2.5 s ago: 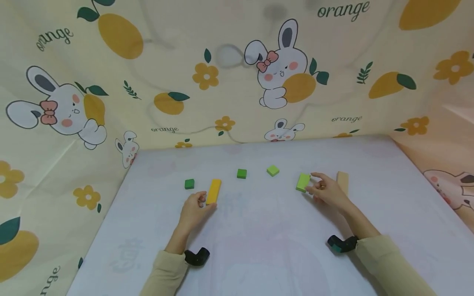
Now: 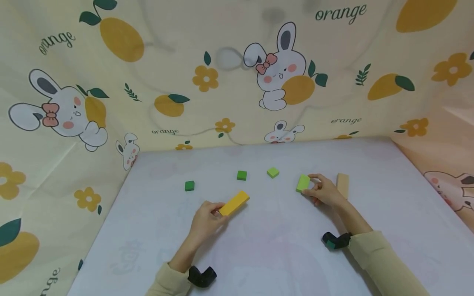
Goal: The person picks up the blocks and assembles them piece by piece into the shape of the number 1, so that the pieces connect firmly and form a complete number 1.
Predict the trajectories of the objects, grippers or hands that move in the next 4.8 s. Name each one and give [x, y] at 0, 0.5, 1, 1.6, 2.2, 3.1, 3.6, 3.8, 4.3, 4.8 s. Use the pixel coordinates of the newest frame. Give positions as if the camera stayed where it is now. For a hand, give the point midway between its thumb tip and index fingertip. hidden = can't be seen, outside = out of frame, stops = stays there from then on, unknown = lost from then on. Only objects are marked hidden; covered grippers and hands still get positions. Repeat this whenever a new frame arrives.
long yellow block: [234, 203] [248, 214] [259, 226] [265, 235] [266, 240] stops
light green rectangular block: [303, 183] [303, 183] [303, 183] [303, 183] [303, 183] [302, 184] [296, 191] [293, 195] [286, 204] [280, 210]
left hand: [231, 212] [242, 221] [253, 230] [258, 238] stops
right hand: [309, 183] [310, 183] [310, 183] [310, 183] [309, 183] [308, 184] [302, 191] [299, 194] [291, 204] [286, 211]

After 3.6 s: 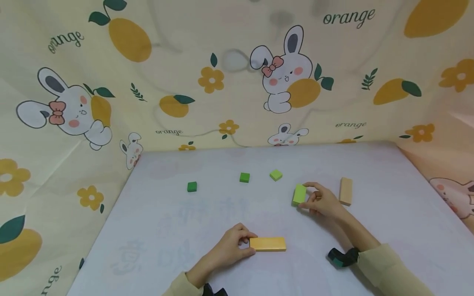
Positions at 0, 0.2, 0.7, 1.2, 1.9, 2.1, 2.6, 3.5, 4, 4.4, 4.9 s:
light green rectangular block: [299, 195] [297, 198] [289, 207] [283, 214] [273, 221] [269, 223] [266, 225] stops
right hand: [305, 195] [303, 198] [295, 208] [289, 214] [278, 222] [274, 223] [271, 224] [270, 225] [274, 223] [290, 217] [316, 201]

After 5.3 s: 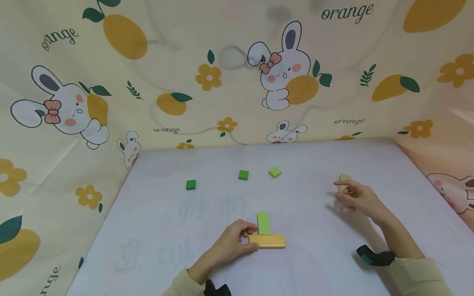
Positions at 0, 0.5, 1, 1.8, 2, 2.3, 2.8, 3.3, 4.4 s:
long natural wood block: [344, 184] [344, 184] [345, 187] [344, 187] [343, 187] [339, 186] [326, 187] [316, 189] [295, 189]
right hand: [338, 190] [351, 185] [353, 186] [352, 187] [351, 186] [347, 185] [333, 187] [323, 190] [301, 190]

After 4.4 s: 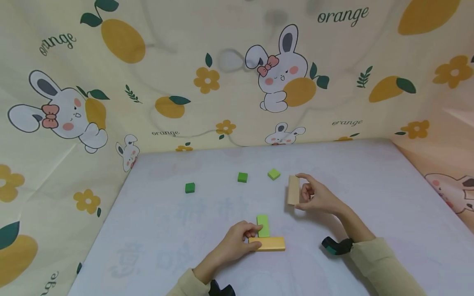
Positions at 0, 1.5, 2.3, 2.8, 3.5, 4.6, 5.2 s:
long natural wood block: [294, 191] [265, 198] [261, 200] stops
right hand: [300, 191] [271, 197] [266, 200] [267, 198] [267, 197] [278, 174] [280, 175]

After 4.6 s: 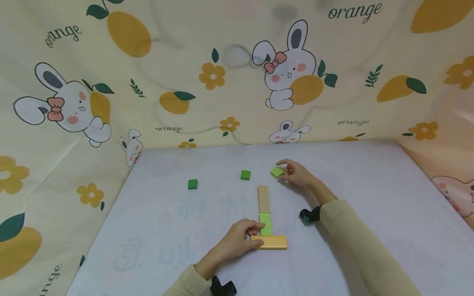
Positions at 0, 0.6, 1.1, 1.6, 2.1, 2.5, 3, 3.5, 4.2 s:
light green square block: [277, 172] [277, 173] [276, 174] [271, 176] [268, 178] stops
right hand: [282, 172] [283, 174] [282, 174] [277, 176] [274, 178] [273, 179] [273, 181] [276, 181] [282, 208]

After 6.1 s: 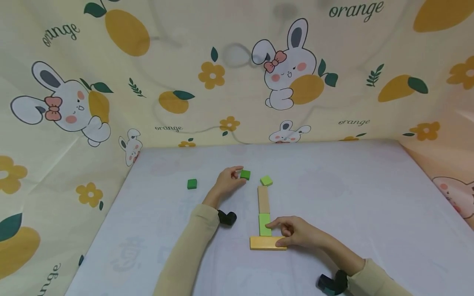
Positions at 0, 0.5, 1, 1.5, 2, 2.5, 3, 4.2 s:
green square block: [245, 175] [245, 175] [247, 175] [251, 179] [256, 180] stops
left hand: [248, 174] [249, 175] [251, 176] [255, 179] [258, 181] [260, 182] [260, 181] [220, 179]

